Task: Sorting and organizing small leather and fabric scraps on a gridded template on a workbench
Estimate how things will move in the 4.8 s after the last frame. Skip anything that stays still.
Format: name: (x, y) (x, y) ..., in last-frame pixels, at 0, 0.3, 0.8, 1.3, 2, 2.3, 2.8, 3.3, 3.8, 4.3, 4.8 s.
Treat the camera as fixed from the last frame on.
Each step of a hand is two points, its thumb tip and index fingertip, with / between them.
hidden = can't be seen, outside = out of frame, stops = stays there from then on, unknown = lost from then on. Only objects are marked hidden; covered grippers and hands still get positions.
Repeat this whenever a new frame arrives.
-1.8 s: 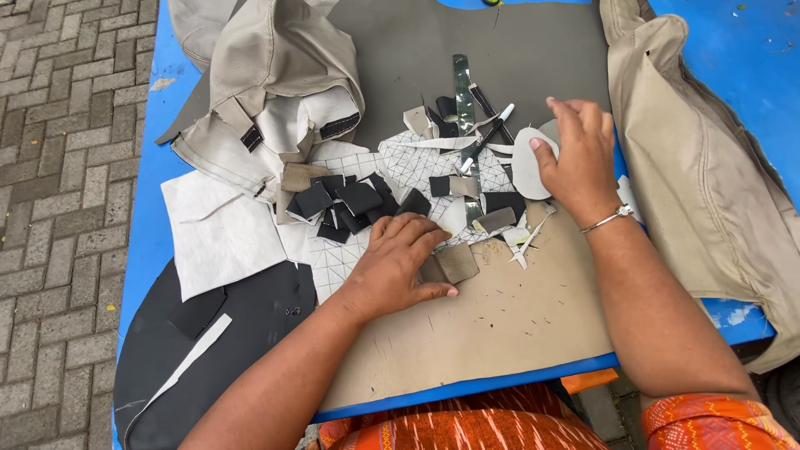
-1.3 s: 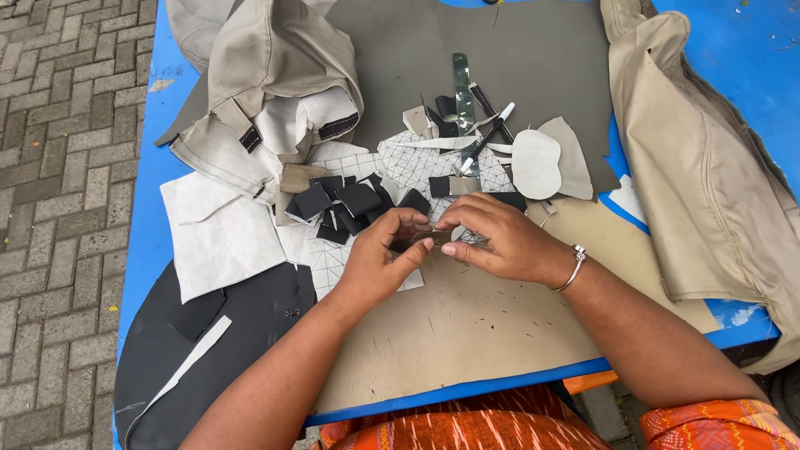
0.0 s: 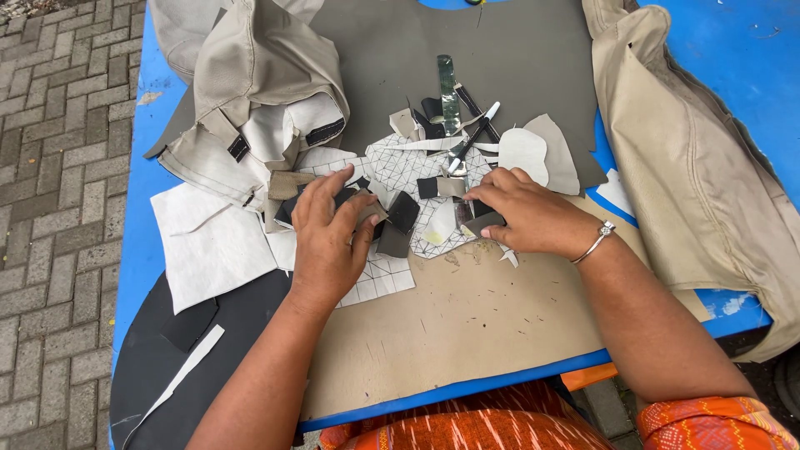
tan leather rectangle: (371, 215) (356, 209) (356, 209) (356, 209) (356, 209) (356, 209) hidden hidden hidden hidden hidden
dark folded leather rectangle: (481, 224) (482, 220) (438, 236) (438, 246) (422, 235) (423, 237) (393, 214) (369, 218) stops
gray folded leather scrap: hidden hidden hidden hidden hidden hidden (441, 230) (417, 217) (423, 234) (425, 246) (429, 246)
left hand: (371, 214)/(371, 199) (413, 244)/(416, 230) (434, 255)/(424, 234) (432, 253)/(431, 247) (405, 236)/(407, 227) (417, 251)/(408, 216) (385, 225)/(389, 216) (403, 226)/(423, 219) (416, 235)/(427, 236) (422, 242)/(426, 248) (434, 256)/(428, 240)
right hand: (488, 236)/(474, 201) (483, 223)/(482, 215) (441, 227)/(446, 219) (427, 211)/(420, 181) (434, 221)/(428, 194) (440, 216)/(438, 220) (439, 238)/(443, 222) (430, 232)/(430, 225) (438, 219)/(439, 219) (433, 232)/(430, 232) (436, 227)/(434, 236)

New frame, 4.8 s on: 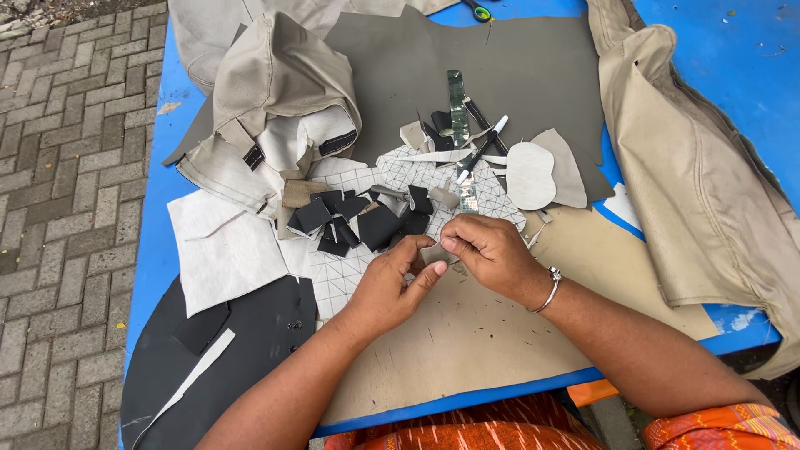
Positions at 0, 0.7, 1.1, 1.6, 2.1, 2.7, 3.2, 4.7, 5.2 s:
gray folded leather scrap: (436, 254) (404, 252) (404, 252) (404, 252) (403, 253) (402, 241) (416, 243) hidden hidden
left hand: (441, 264)/(436, 249) (360, 216)/(379, 195) (382, 236)/(400, 213) (403, 254)/(406, 238) (396, 246)/(405, 230) (413, 248)/(409, 231) (416, 243)/(418, 244) (399, 231)/(390, 199) (403, 231)/(402, 207)
right hand: (444, 235)/(442, 244) (479, 185)/(475, 182) (451, 221)/(445, 206) (455, 199)/(445, 193) (456, 207)/(457, 206) (427, 236)/(422, 235) (432, 242)/(429, 239) (449, 178)/(444, 169) (443, 144)/(444, 132)

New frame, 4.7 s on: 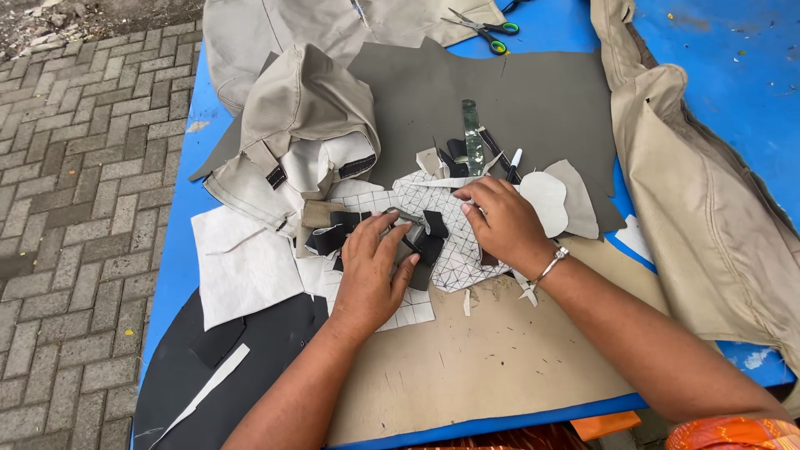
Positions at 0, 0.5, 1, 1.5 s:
black folded leather scrap: (456, 149) (458, 155) (423, 237) (427, 241)
left hand: (415, 256)/(408, 225) (419, 256)/(419, 232) (419, 241)/(419, 237) (424, 249)/(423, 241)
right hand: (464, 206)/(460, 196) (459, 172)/(460, 161) (430, 241)/(432, 239) (436, 245)/(436, 244)

